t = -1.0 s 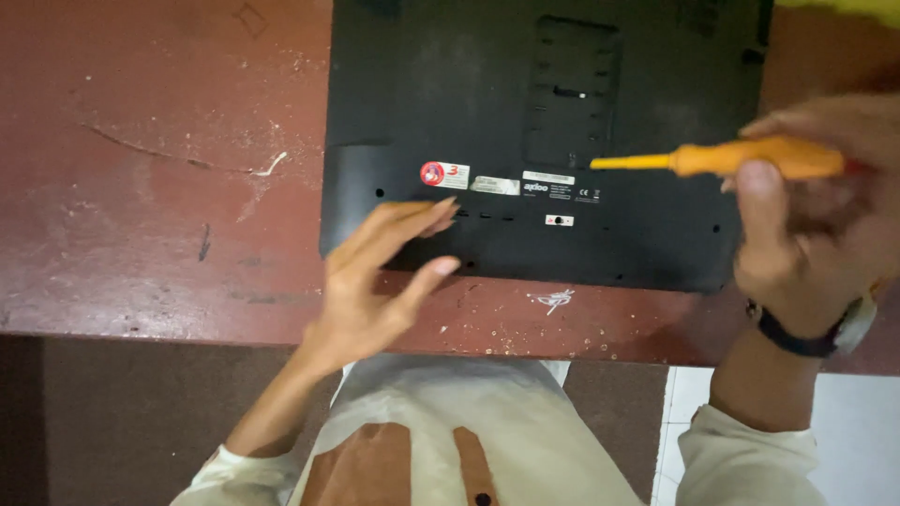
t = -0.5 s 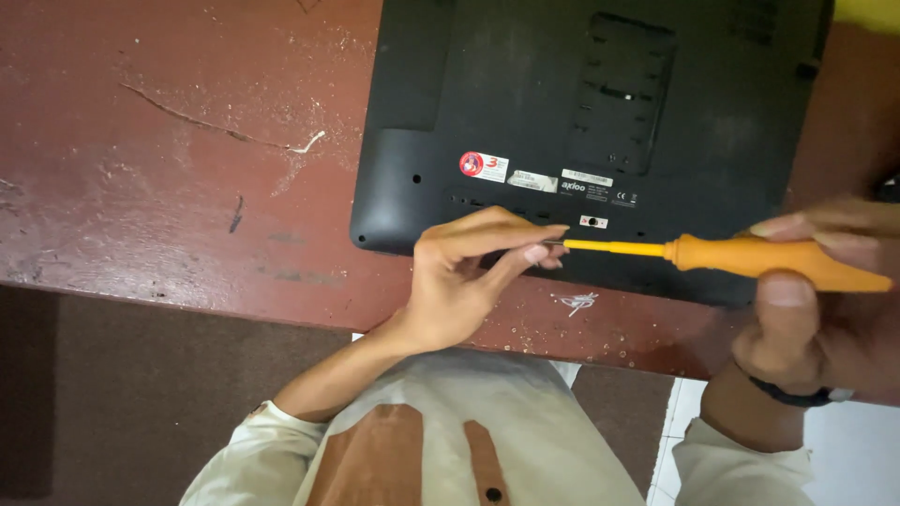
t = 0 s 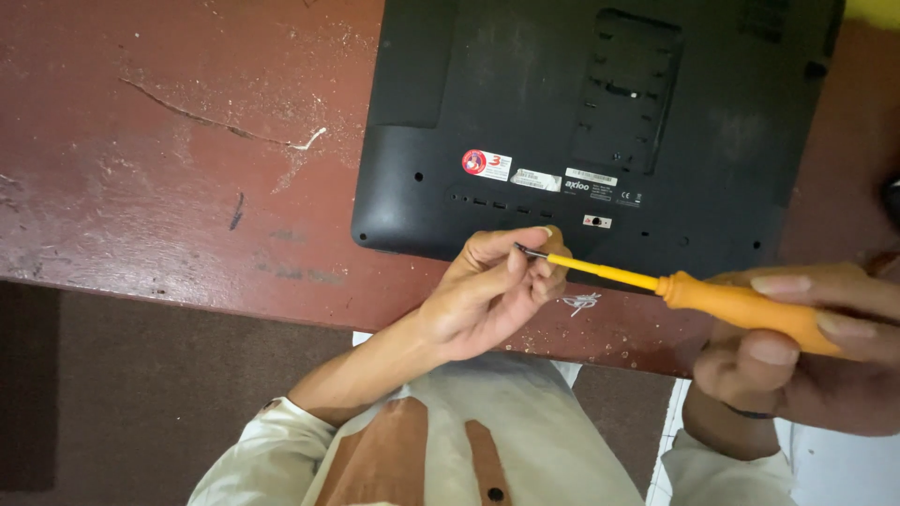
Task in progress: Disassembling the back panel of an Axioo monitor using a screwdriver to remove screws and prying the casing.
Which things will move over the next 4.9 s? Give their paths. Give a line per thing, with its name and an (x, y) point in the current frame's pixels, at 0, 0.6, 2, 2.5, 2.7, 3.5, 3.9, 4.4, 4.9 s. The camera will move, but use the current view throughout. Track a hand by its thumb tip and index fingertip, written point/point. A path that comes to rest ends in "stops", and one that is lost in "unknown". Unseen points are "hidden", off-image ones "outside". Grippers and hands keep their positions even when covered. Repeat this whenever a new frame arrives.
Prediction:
yellow-orange screwdriver with red cap: (717, 299) (582, 260) (443, 174) (441, 165) (407, 152) (412, 133) (407, 141) (382, 136) (398, 131)
small black screw: (525, 250) (436, 255) hidden hidden hidden hidden hidden hidden hidden
left hand: (518, 257)/(534, 233) (444, 260)/(459, 238) (431, 240)/(379, 151) (431, 234)/(380, 145) (430, 230)/(380, 140) (333, 137)/(356, 84) (349, 143)/(366, 111) (366, 159)/(374, 122) (401, 165)/(397, 133)
right hand: (793, 305)/(772, 326) (622, 284)/(647, 242) (447, 191)/(434, 143) (447, 182)/(422, 139) (418, 170)/(382, 117) (428, 155)/(392, 93) (425, 160)/(387, 114) (395, 156)/(350, 99) (377, 159)/(361, 77)

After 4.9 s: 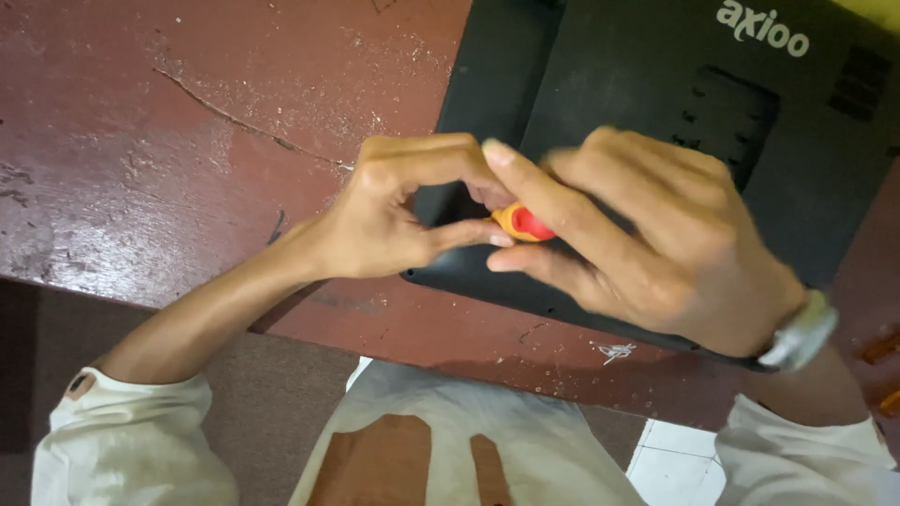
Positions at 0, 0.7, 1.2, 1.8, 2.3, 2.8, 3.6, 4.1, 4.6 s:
yellow-orange screwdriver with red cap: (517, 221) (518, 255) (527, 255) (529, 254) (515, 247) (518, 258) (524, 262) (532, 249) (539, 238)
left hand: (508, 250)/(503, 208) (527, 283)/(549, 213) (532, 283)/(561, 202) (534, 269)/(550, 185) (529, 257)/(547, 173) (523, 255)/(546, 180) (538, 262)/(547, 177) (536, 281)/(547, 169) (543, 267)/(540, 237)
right hand: (499, 259)/(498, 167) (552, 309)/(549, 263) (524, 295)/(553, 257) (488, 306)/(586, 261) (546, 305)/(539, 241) (585, 284)/(546, 269) (530, 314)/(531, 232) (539, 300)/(514, 268) (562, 328)/(604, 227)

